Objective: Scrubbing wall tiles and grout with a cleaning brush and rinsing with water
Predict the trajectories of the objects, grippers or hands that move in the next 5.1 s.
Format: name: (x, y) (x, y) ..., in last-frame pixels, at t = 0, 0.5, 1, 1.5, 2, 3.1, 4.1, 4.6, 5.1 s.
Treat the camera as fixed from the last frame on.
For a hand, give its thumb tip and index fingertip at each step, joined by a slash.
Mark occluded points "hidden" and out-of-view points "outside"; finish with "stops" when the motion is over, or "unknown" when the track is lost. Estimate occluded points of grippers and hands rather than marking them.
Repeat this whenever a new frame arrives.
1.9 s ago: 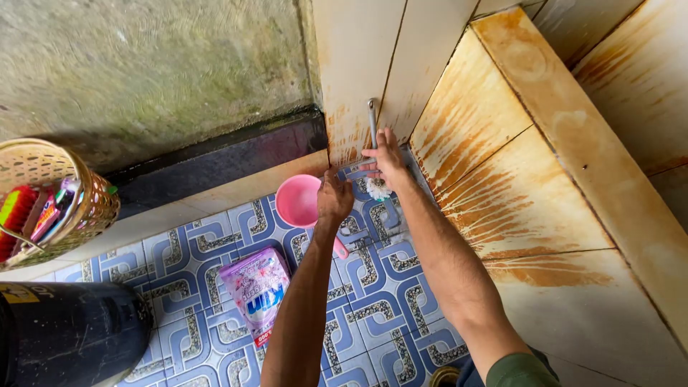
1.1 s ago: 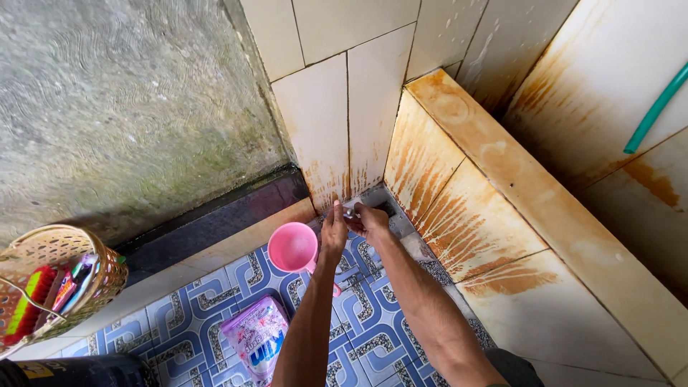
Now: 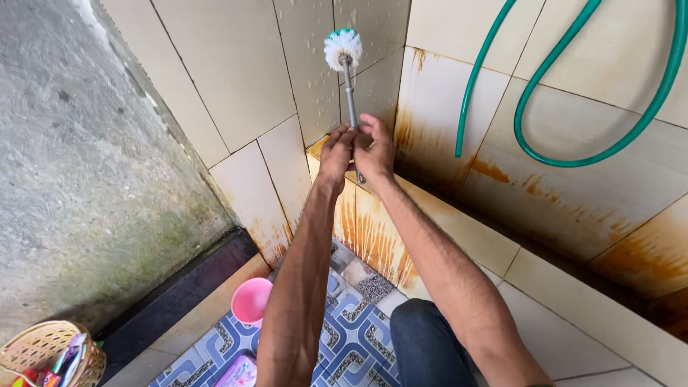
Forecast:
white and green scrub brush with gray handle: (350, 103) (413, 13) (403, 6) outside outside outside outside outside outside
left hand: (350, 130)/(352, 123) (408, 60)/(406, 48) (404, 44)/(402, 34) outside (399, 33)/(391, 21) outside outside (380, 30)/(371, 14) outside
right hand: (355, 133)/(362, 116) (415, 50)/(417, 37) (411, 38)/(412, 25) outside (404, 36)/(405, 27) outside outside (385, 35)/(386, 19) outside

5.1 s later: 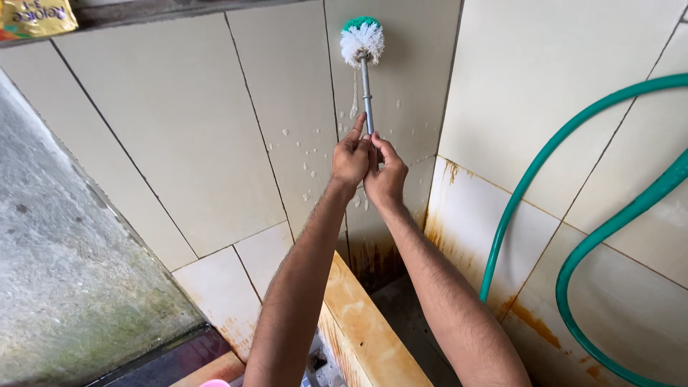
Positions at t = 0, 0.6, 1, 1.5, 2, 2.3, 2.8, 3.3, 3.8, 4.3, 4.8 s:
white and green scrub brush with gray handle: (367, 94) (366, 146) (355, 76) (338, 150) (310, 99) (315, 151) (302, 117) (332, 158) (379, 95) (387, 109) (361, 85)
left hand: (367, 138)/(363, 114) (370, 186)/(364, 164) (358, 121)/(353, 98) (345, 192)/(335, 165) (321, 145)/(307, 110) (326, 195)/(314, 162) (315, 161)/(299, 128) (340, 195)/(328, 163) (379, 133)/(373, 108) (389, 144)/(383, 122) (367, 125)/(359, 104)
right hand: (370, 149)/(373, 132) (373, 197)/(374, 184) (363, 129)/(362, 120) (351, 203)/(349, 190) (327, 157)/(326, 146) (331, 205)/(329, 194) (319, 179)/(317, 160) (345, 208)/(344, 191) (381, 143)/(384, 131) (390, 156)/(391, 146) (372, 137)/(371, 124)

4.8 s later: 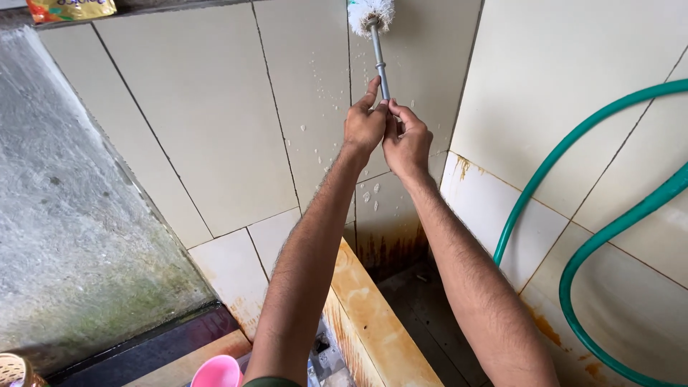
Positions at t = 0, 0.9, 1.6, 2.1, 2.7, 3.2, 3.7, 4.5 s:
white and green scrub brush with gray handle: (380, 62) (383, 77) (398, 76) (386, 87) (391, 130) (381, 67) (387, 144) (386, 88)
left hand: (383, 104)/(377, 83) (388, 118)/(380, 93) (398, 111)/(394, 91) (389, 127)/(383, 103) (398, 163)/(389, 143) (387, 105)/(379, 85) (395, 176)/(388, 159) (390, 125)/(382, 109)
right hand: (388, 116)/(388, 103) (394, 130)/(392, 117) (401, 123)/(402, 113) (394, 136)/(394, 127) (403, 172)/(403, 162) (391, 113)/(390, 105) (398, 186)/(398, 175) (396, 135)/(395, 126)

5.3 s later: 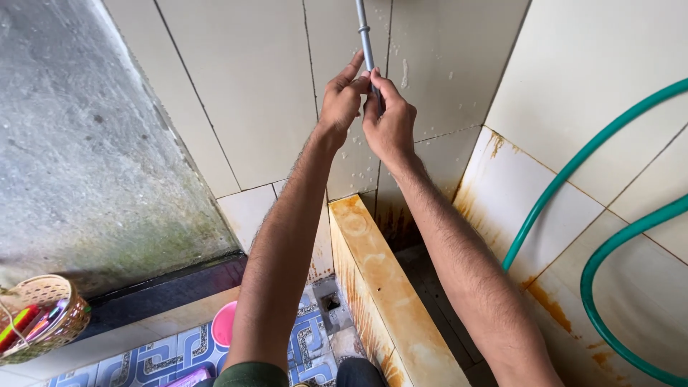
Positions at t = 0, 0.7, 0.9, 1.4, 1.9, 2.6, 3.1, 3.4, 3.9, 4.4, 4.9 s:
white and green scrub brush with gray handle: (363, 30) (352, 63) (387, 29) (451, 16) (445, 69) (458, 70) (490, 31) (477, 66) (448, 85) (461, 39) (440, 64)
left hand: (367, 74)/(365, 50) (360, 106)/(349, 72) (388, 73)/(379, 40) (449, 56)/(439, 30) (444, 107)/(438, 82) (455, 104)/(449, 82) (484, 62)/(482, 42) (469, 98)/(467, 78) (445, 119)/(441, 95) (454, 72)/(454, 51) (435, 96)/(436, 73)
right hand: (372, 95)/(371, 74) (365, 121)/(365, 104) (393, 88)/(394, 72) (454, 72)/(454, 58) (450, 118)/(450, 104) (456, 121)/(456, 107) (483, 79)/(485, 65) (471, 114)/(473, 99) (447, 132)/(450, 116) (453, 86)/(457, 71) (431, 111)/(437, 96)

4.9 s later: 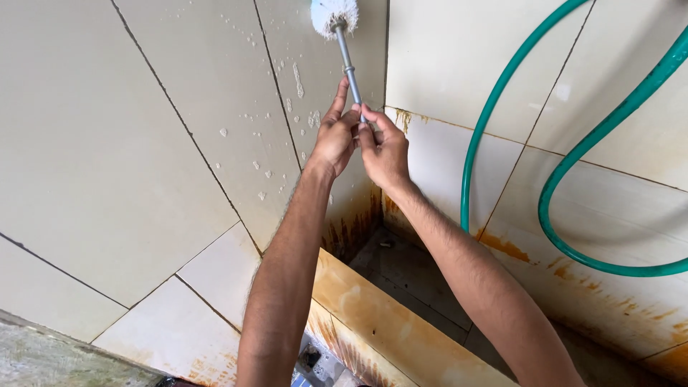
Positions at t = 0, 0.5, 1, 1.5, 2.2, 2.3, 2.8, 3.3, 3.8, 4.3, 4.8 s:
white and green scrub brush with gray handle: (348, 68) (341, 31) (336, 59) (344, 75) (349, 118) (349, 130) (278, 52) (296, 186) (208, 10) (186, 32) (218, 30)
left hand: (356, 108)/(345, 80) (345, 74)/(337, 46) (348, 108)/(331, 73) (356, 127)/(330, 96) (363, 160)/(344, 133) (364, 170)/(345, 143) (298, 112)/(267, 70) (318, 223)/(293, 192) (248, 93)/(198, 35) (236, 110)/(194, 58) (262, 106)/(215, 55)
right hand: (362, 128)/(361, 107) (352, 95)/(351, 73) (357, 134)/(356, 110) (373, 151)/(365, 123) (384, 177)/(378, 156) (384, 189)/(377, 166) (324, 137)/(313, 106) (345, 254)/(335, 230) (288, 133)/(273, 97) (284, 162)/(261, 114) (303, 156)/(284, 115)

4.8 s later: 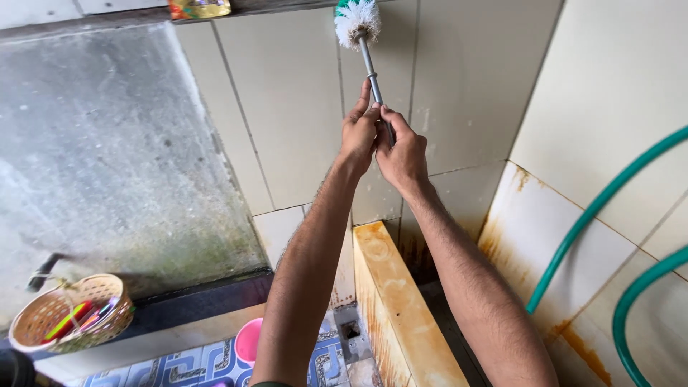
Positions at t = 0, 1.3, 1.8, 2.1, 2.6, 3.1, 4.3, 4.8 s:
white and green scrub brush with gray handle: (372, 74) (397, 74) (401, 111) (413, 81) (410, 120) (416, 84) (436, 94) (440, 108)
left hand: (378, 107)/(369, 82) (398, 107)/(394, 85) (403, 140)/(400, 118) (412, 110)/(409, 90) (410, 148)/(407, 129) (415, 113)/(412, 95) (435, 118)/(433, 101) (437, 134)/(436, 116)
right hand: (382, 129)/(382, 111) (402, 128)/(403, 109) (405, 162)/(408, 144) (415, 131)/(418, 114) (411, 165)/(415, 150) (417, 134)/(421, 116) (437, 140)/(441, 123) (439, 153)/(444, 135)

